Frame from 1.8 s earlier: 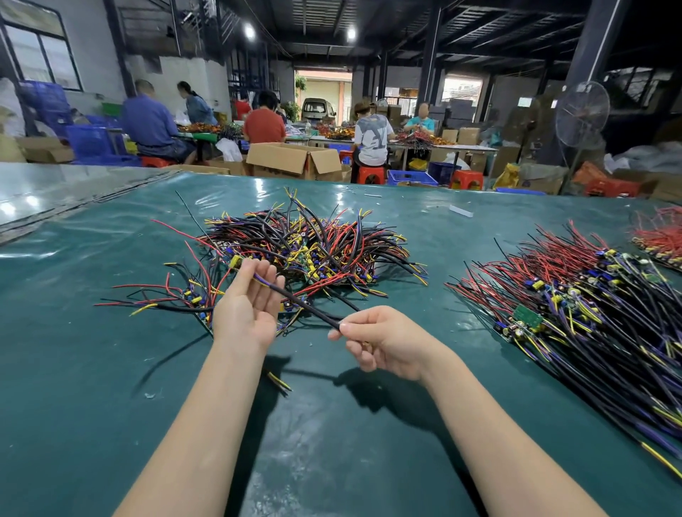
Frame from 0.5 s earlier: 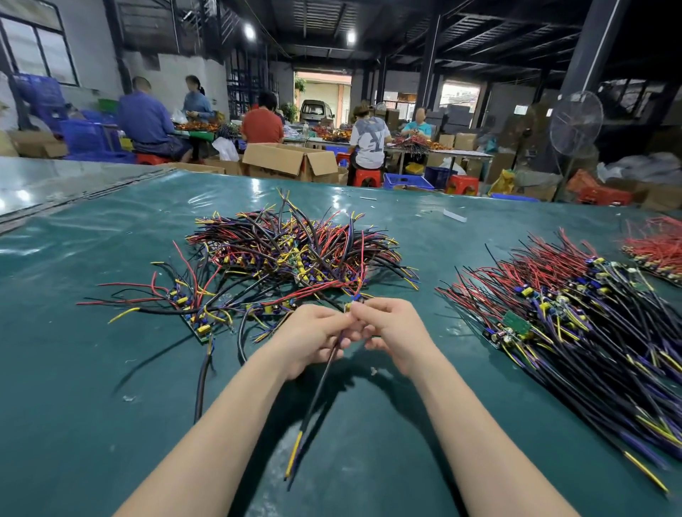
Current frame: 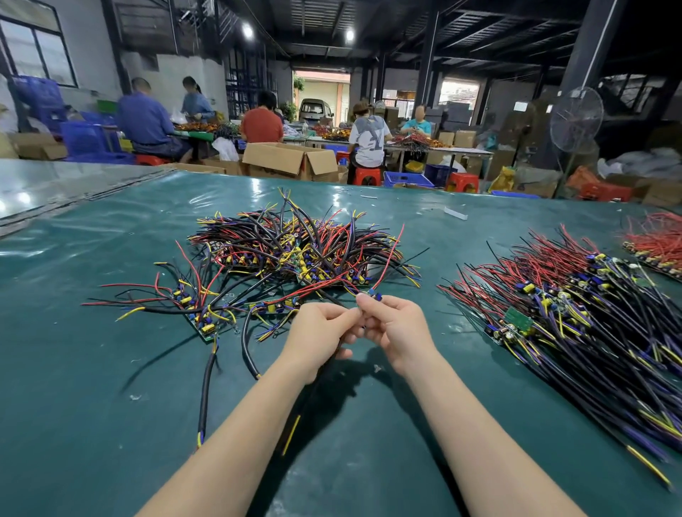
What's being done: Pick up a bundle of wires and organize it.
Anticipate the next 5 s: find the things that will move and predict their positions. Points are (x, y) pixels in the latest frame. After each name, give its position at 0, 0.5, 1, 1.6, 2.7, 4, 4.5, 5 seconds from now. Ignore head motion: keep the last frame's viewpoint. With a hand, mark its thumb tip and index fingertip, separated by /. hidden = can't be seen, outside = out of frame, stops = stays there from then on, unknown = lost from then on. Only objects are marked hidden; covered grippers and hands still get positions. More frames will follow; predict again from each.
black cable with small circuit board and red lead: (360, 313) (369, 317) (371, 316) (381, 311) (426, 310) (415, 308) (348, 324) (357, 333)
left hand: (359, 306)/(368, 321) (375, 311)/(381, 329) (373, 324)/(382, 336) (374, 324)/(386, 330) (376, 364)/(374, 379) (355, 332)/(354, 376) (355, 317)/(360, 322) (368, 325)/(370, 328)
right hand: (352, 297)/(362, 311) (370, 282)/(381, 305) (366, 289)/(381, 308) (385, 280)/(389, 297) (438, 279)/(446, 293) (423, 278)/(429, 290) (363, 287)/(355, 303) (378, 299)/(376, 300)

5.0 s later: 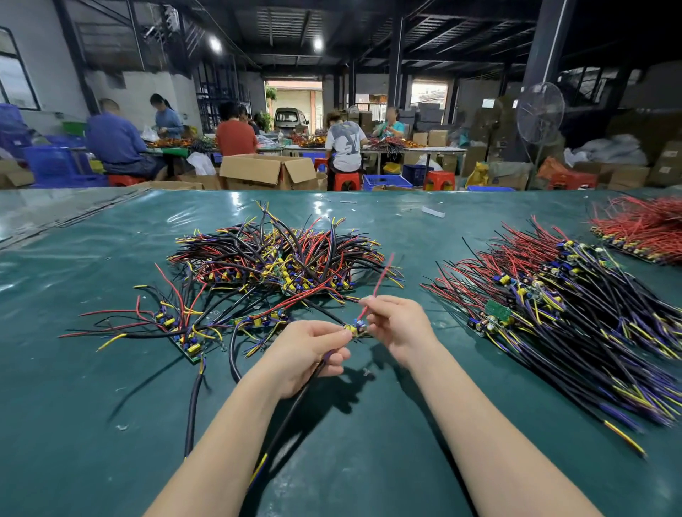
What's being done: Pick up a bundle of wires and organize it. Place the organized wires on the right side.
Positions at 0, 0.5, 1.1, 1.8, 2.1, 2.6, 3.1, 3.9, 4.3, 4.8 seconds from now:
black cable with small circuit board and red lead: (343, 339) (328, 327) (506, 305) hidden hidden hidden hidden hidden hidden hidden
black cable with small circuit board and red lead: (272, 319) (272, 319) (272, 319) (272, 319) (287, 319) (342, 308) (345, 311) (373, 301) (333, 334) (352, 334)
curved black cable with small circuit board and red lead: (237, 327) (237, 327) (237, 327) (239, 331) (240, 332) (305, 322) (308, 323) (295, 320) (298, 327) (298, 327)
left hand: (353, 330)/(355, 333) (338, 315)/(336, 314) (351, 314)/(354, 299) (272, 298)/(271, 295) (288, 331)/(263, 320) (326, 320)/(319, 300) (338, 321)/(335, 325) (293, 302)/(287, 303) (331, 312)/(337, 318) (354, 333)/(351, 335)
right hand: (362, 303)/(360, 304) (354, 287)/(359, 298) (450, 274)/(455, 279) (328, 329)/(329, 328) (355, 317)/(355, 311) (350, 317)/(346, 308) (337, 312)/(343, 324) (368, 296)/(373, 288) (337, 320)/(330, 315) (341, 318)/(345, 323)

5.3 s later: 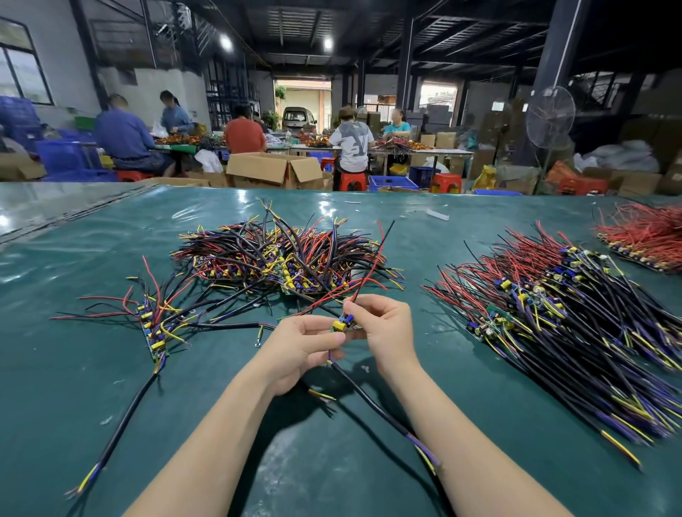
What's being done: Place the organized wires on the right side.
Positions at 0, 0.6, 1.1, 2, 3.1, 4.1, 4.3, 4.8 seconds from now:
black cable with small circuit board and red lead: (341, 333) (333, 343) (334, 356) (330, 349) (324, 355) (308, 343) (312, 341) (280, 347)
left hand: (344, 339)/(349, 328) (344, 323)/(345, 328) (352, 344)/(349, 341) (346, 330)/(357, 340) (339, 335)/(350, 336) (337, 313)/(342, 321) (342, 316)/(348, 324) (327, 337)/(319, 349)
right hand: (341, 306)/(342, 306) (336, 312)/(340, 310) (383, 294)/(388, 293) (348, 310)/(350, 306) (383, 288)/(390, 286) (360, 301)/(355, 293) (346, 306)/(349, 305) (363, 293)/(365, 283)

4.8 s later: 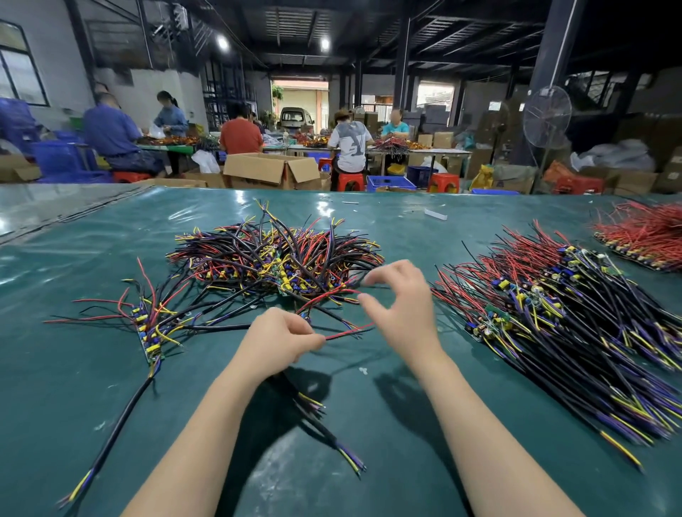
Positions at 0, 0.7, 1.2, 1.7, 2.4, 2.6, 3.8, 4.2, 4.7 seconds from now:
black cable with small circuit board and red lead: (277, 350) (266, 353) (267, 349) (260, 349) (240, 344) (252, 351) stops
left hand: (324, 338)/(316, 351) (318, 346)/(315, 357) (318, 341)/(315, 349) (308, 338)/(313, 347) (287, 331)/(286, 342) (301, 346)/(297, 352) (292, 335)/(301, 345) (297, 348)/(302, 351) (293, 346)/(299, 348)
right hand: (360, 294)/(363, 283) (321, 349)/(333, 353) (322, 336)/(345, 343) (340, 340)/(351, 343) (368, 325)/(374, 327) (380, 296)/(380, 301) (353, 329)/(368, 336) (356, 339)/(362, 344) (365, 326)/(385, 331)

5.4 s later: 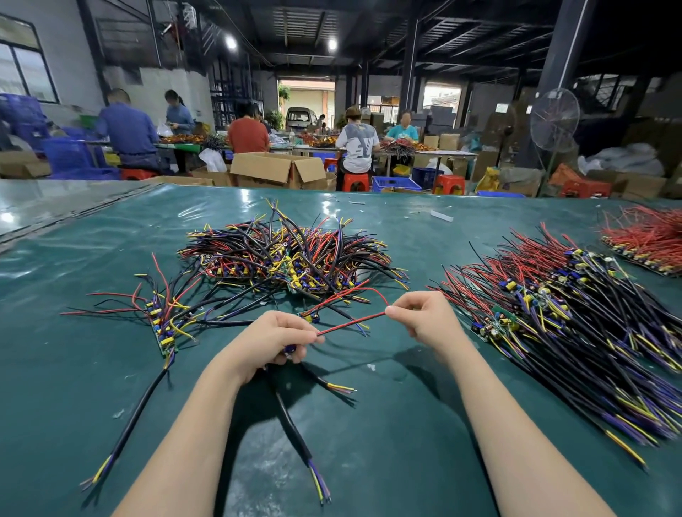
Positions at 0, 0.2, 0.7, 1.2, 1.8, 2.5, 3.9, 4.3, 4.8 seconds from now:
black cable with small circuit board and red lead: (282, 351) (287, 348) (284, 338) (289, 322) (320, 339) (335, 348) (320, 310) (319, 298) (323, 302)
left hand: (315, 339)/(323, 344) (313, 339)/(315, 342) (311, 327)/(311, 336) (320, 309)/(314, 311) (342, 321)/(347, 329) (359, 328)/(363, 345) (325, 301)/(321, 307) (309, 284)/(314, 287) (313, 291)/(324, 291)
right hand: (383, 309)/(391, 317) (394, 300)/(400, 309) (388, 309)/(396, 316) (367, 324)/(369, 330) (338, 315)/(339, 317) (394, 276)/(398, 279) (341, 323)/(350, 325) (334, 323)/(344, 323) (339, 330)/(345, 338)

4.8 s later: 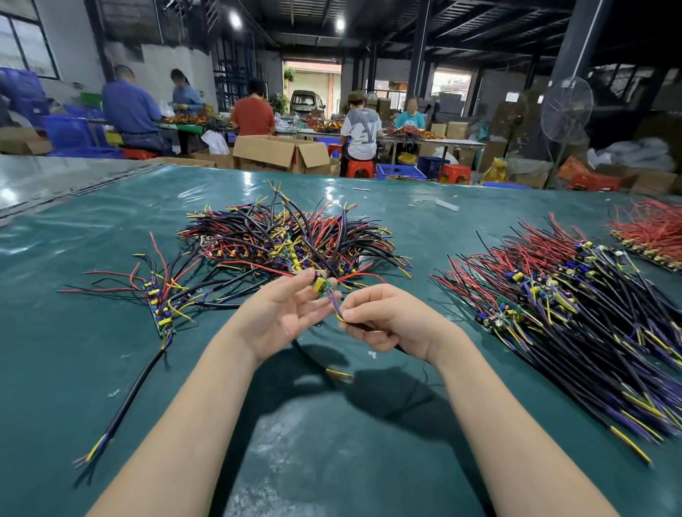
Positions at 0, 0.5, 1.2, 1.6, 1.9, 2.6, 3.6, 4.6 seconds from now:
black cable with small circuit board and red lead: (324, 287) (320, 286) (318, 283) (316, 291) (324, 295) (321, 293) (338, 290) (362, 288)
left hand: (314, 275)/(325, 276) (311, 272)/(308, 277) (327, 290)/(308, 274) (328, 292)/(324, 281) (338, 293)/(331, 287) (333, 292)/(317, 277) (344, 305)/(354, 278) (335, 286)/(342, 289)
right hand: (339, 316)/(345, 324) (335, 310)/(335, 316) (335, 300)/(338, 309) (351, 291)/(352, 296) (356, 293)/(351, 297) (340, 297)/(347, 304) (330, 290)/(327, 288) (366, 292)/(368, 284)

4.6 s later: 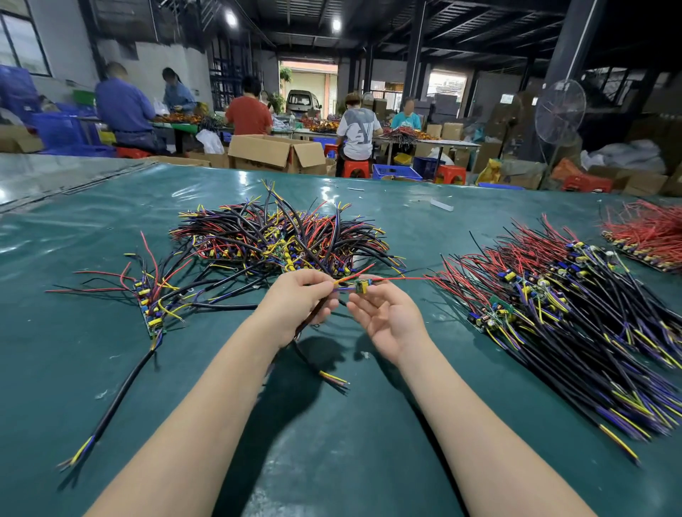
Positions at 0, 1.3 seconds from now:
left hand: (329, 285)/(335, 288) (338, 307)/(347, 307)
right hand: (360, 291)/(361, 284) (345, 288)/(357, 283)

